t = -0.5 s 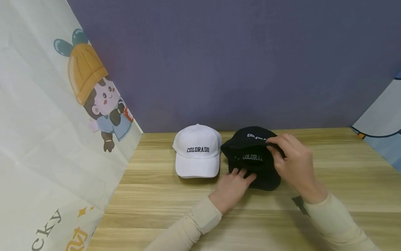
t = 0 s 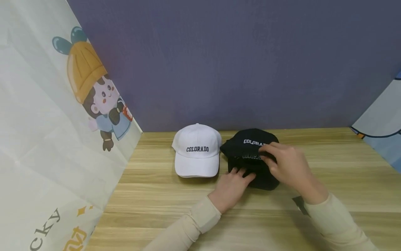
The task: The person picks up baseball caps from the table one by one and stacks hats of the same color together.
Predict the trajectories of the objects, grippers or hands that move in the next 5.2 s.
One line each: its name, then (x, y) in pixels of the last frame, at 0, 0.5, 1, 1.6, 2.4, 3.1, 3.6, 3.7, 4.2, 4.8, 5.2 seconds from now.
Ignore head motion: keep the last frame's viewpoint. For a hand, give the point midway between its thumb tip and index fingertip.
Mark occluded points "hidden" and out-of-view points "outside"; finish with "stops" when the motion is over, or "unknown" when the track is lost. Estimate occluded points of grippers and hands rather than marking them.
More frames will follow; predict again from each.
black Colorado baseball cap: (251, 145) (252, 149) (253, 151) (253, 151) (253, 153) (253, 154) (253, 156) stops
left hand: (253, 180) (254, 180) (253, 181) (252, 182) (253, 186) (262, 192) (255, 178) stops
right hand: (263, 155) (263, 163) (264, 168) (264, 170) (263, 172) (264, 173) (263, 174) (262, 175) (260, 177) (256, 180) (255, 178)

